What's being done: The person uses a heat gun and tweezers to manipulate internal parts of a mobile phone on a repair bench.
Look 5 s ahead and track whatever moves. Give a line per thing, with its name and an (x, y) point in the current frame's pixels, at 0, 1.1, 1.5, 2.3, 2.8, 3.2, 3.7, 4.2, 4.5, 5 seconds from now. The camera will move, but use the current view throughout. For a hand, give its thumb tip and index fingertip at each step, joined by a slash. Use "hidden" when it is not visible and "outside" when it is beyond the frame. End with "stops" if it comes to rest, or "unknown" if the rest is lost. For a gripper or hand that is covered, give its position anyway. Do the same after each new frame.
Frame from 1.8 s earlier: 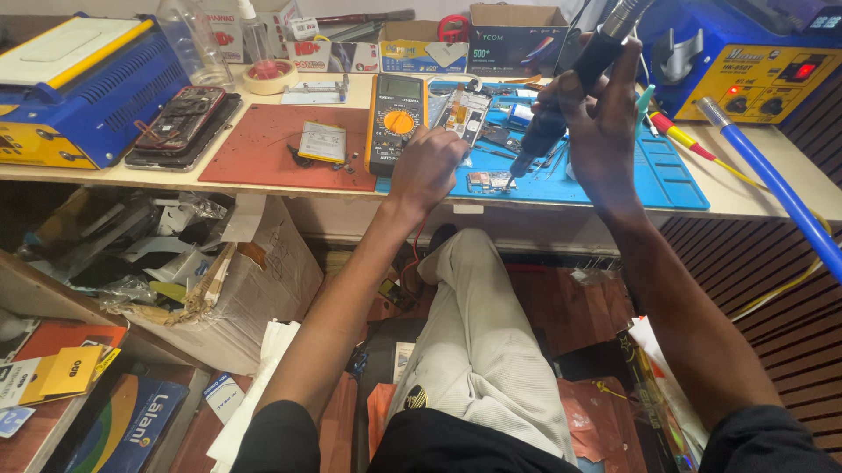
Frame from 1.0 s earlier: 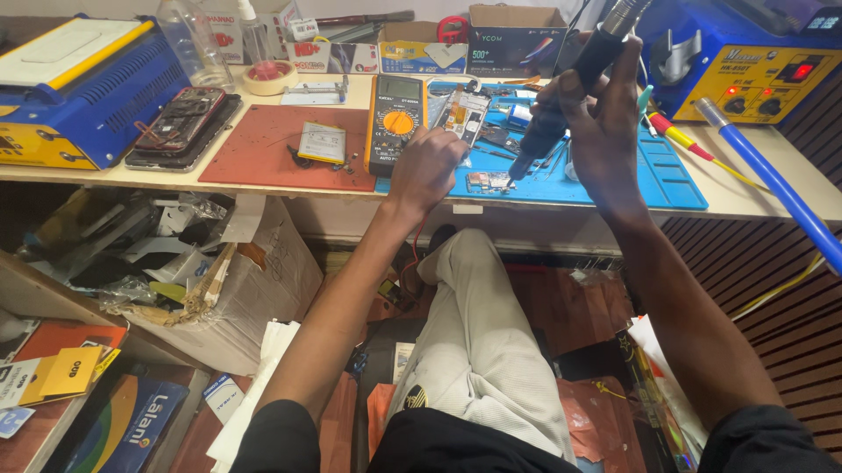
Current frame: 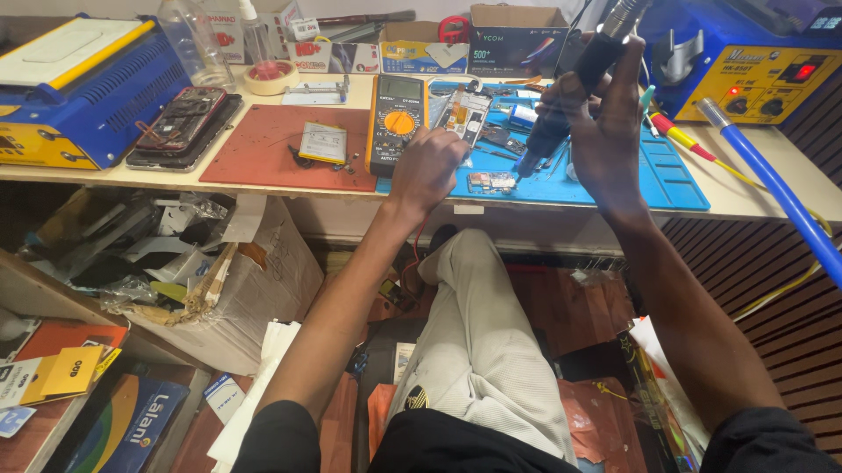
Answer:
black hot air gun with blue hose: (576, 87) (611, 74) (574, 73) (488, 97) (470, 75) (485, 65) (811, 18) (724, 37) (700, 45) (691, 48)
left hand: (448, 157)/(463, 157) (507, 255)/(513, 177) (543, 144)/(546, 122) (479, 95)/(493, 73) (474, 95)/(481, 52) (494, 94)/(502, 54) (535, 109)/(546, 76) (511, 124)/(517, 117) (503, 129)/(511, 124) (488, 132)/(496, 129)
right hand: (565, 77)/(599, 44) (642, 49)/(694, 17) (629, 73)/(630, 46) (494, 162)/(498, 129) (529, 135)/(542, 128) (528, 115)/(538, 68) (766, 41)/(799, 23) (716, 76)/(747, 42) (686, 82)/(716, 46) (676, 94)/(703, 55)

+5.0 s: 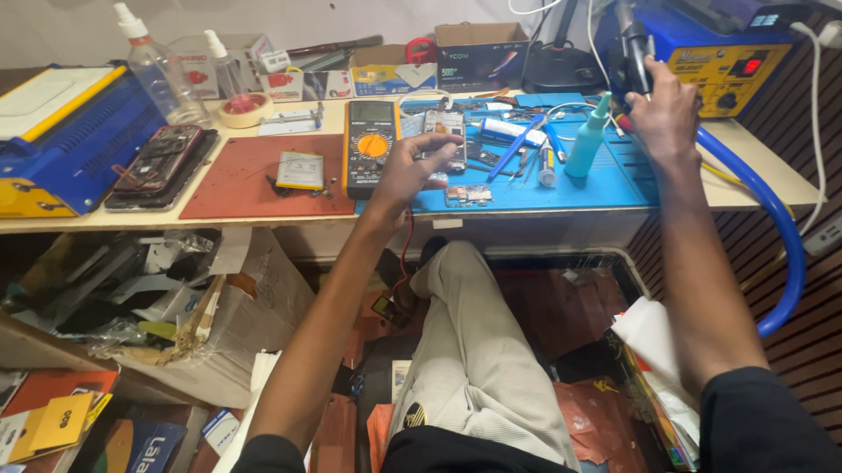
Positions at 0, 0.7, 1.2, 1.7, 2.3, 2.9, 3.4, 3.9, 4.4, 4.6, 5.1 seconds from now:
small phone circuit board: (468, 194) (469, 195) (460, 160) (464, 159) (457, 155) (299, 160) (301, 169) stops
left hand: (453, 148)/(461, 144) (463, 195)/(461, 170) (464, 156)/(460, 146) (451, 156)/(454, 136) (449, 152)/(455, 141) (292, 149)/(287, 136) (495, 167)/(510, 152) (565, 376)/(602, 354) (373, 113)/(368, 101) (385, 145)/(363, 148) (379, 144)/(362, 152)
right hand: (630, 97)/(650, 61) (513, 170)/(504, 158) (481, 167)/(484, 159) (503, 155)/(473, 146) (481, 150)/(476, 139) (481, 149)/(474, 141) (470, 161)/(463, 142) (484, 140)/(484, 135) (486, 149)/(482, 145) (487, 157)/(482, 150) (479, 162)/(476, 155)

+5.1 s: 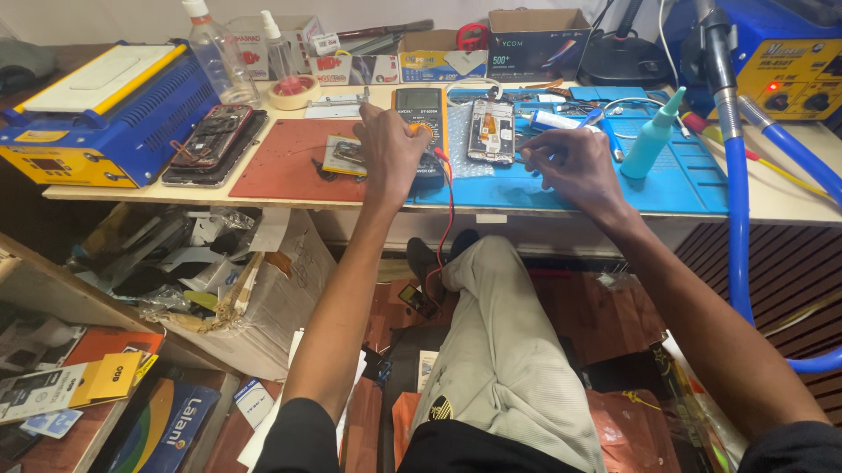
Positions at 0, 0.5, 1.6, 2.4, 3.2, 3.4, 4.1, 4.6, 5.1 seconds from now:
opened phone frame with yellow strip: (491, 131) (491, 131) (491, 131) (499, 138) (497, 123) (499, 132) (473, 149) (486, 153) (511, 140)
left hand: (423, 133)/(405, 140) (426, 132)/(408, 139) (477, 136)/(483, 126) (502, 167)/(497, 143) (489, 127)/(479, 99) (489, 138)/(483, 108) (480, 121)/(497, 117) stops
right hand: (528, 156)/(524, 148) (527, 159)/(522, 151) (531, 158)/(528, 146) (524, 154)/(526, 147) (516, 167)/(528, 149) (512, 176)/(534, 167) (505, 186)/(523, 178) (505, 188)/(525, 179) (507, 188)/(531, 179)

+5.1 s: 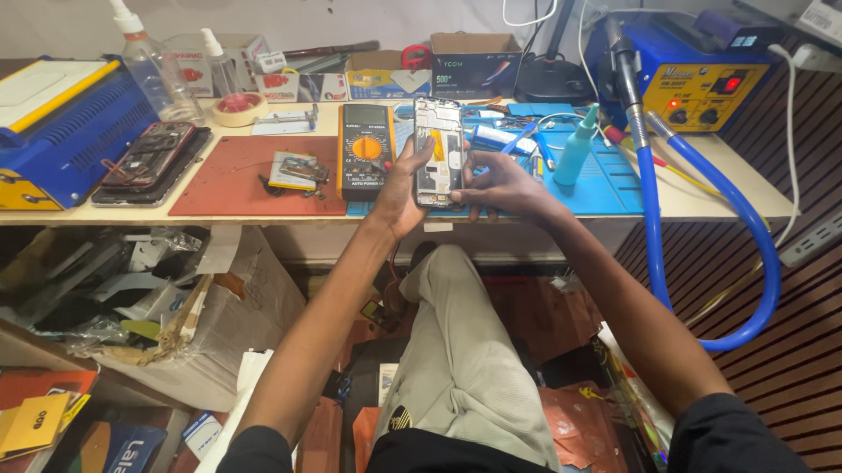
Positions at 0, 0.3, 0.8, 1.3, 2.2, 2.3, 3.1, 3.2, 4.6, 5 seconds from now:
opened phone frame with yellow strip: (438, 152) (436, 154) (434, 154) (437, 154) (446, 153) (446, 153) (438, 165) (438, 169) (437, 179) (438, 179)
black tweezers: hidden hidden hidden hidden hidden hidden (508, 182) (506, 182) (494, 206) (494, 206)
left hand: (428, 139)/(446, 130) (428, 137)/(448, 133) (427, 141)/(443, 132) (422, 139)/(443, 134) (423, 143)/(444, 128) (429, 142)/(448, 130) (440, 166)/(443, 128) (442, 168)/(445, 128) (413, 139)/(458, 142) (415, 140)/(458, 142)
right hand: (453, 198)/(474, 189) (452, 199)/(473, 190) (450, 200)/(469, 191) (452, 199)/(469, 191) (478, 170)/(483, 167) (477, 172)/(483, 164) (510, 181)/(501, 173) (507, 177)/(502, 171) (514, 171)/(535, 162) (545, 133)/(585, 116)

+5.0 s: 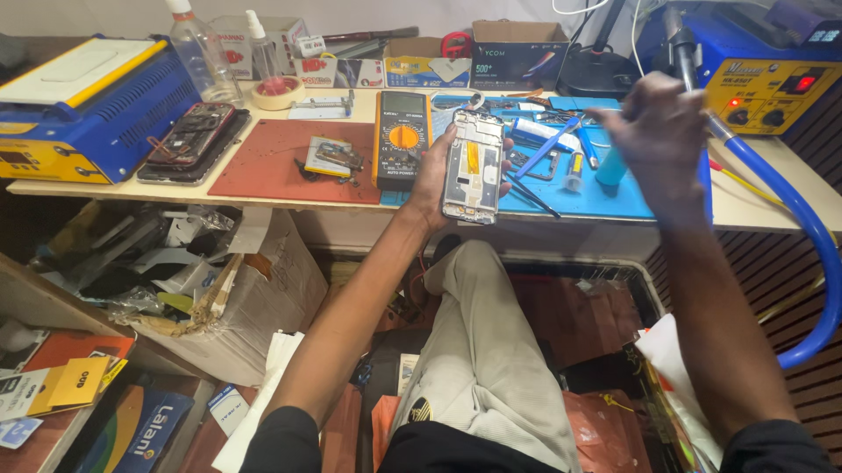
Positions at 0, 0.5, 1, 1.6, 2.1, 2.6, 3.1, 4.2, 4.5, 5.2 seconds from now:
teal squeeze bottle: (617, 151) (614, 112) (559, 122) (550, 131) (556, 127) (590, 90) (623, 130) stops
left hand: (452, 125)/(497, 129) (457, 129)/(503, 135) (453, 127)/(499, 133) (454, 128)/(498, 132) (454, 128)/(501, 133) (454, 125)/(494, 131) (456, 130)/(498, 135) (460, 125)/(492, 111) (458, 125)/(489, 112) (467, 127)/(485, 121)
right hand: (590, 122)/(637, 106) (597, 117)/(622, 92) (545, 136)/(551, 103) (532, 145)/(536, 112) (537, 138)/(542, 106) (598, 90)/(610, 68) (599, 138)/(635, 114) (594, 99)/(666, 35) (603, 69)/(643, 37) (518, 178)/(519, 162)

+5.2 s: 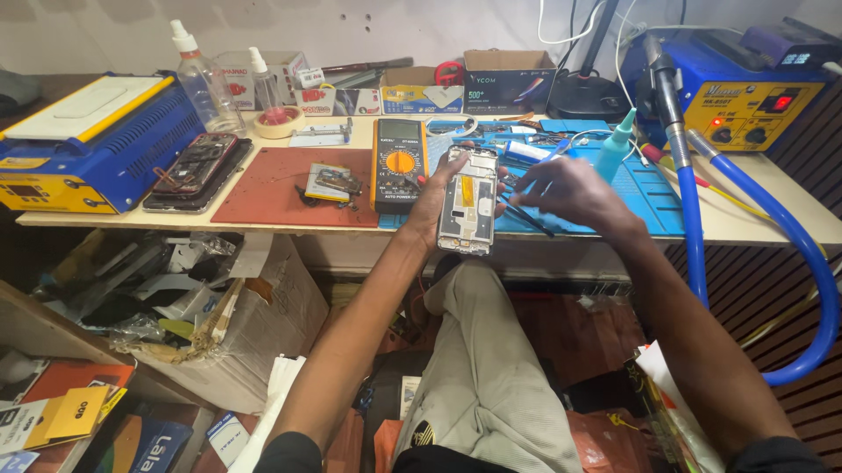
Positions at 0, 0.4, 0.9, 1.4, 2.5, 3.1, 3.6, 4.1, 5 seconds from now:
black tweezers: (529, 218) (538, 160) (546, 132) (539, 161) (529, 175) (522, 202) (522, 187) (520, 206) (528, 191)
left hand: (466, 154)/(483, 149) (482, 180)/(472, 144) (481, 180)/(462, 145) (480, 177)/(455, 147) (478, 179)/(454, 149) (477, 175)/(452, 142) (483, 180)/(458, 141) (481, 178)/(455, 140) (480, 176)/(444, 143)
right hand: (516, 202)/(517, 186) (539, 158)/(526, 152) (542, 133)/(525, 127) (505, 164)/(508, 153) (508, 175)/(502, 173) (503, 197)/(487, 189) (520, 183)/(496, 182) (517, 198)/(490, 196) (507, 182)/(496, 171)

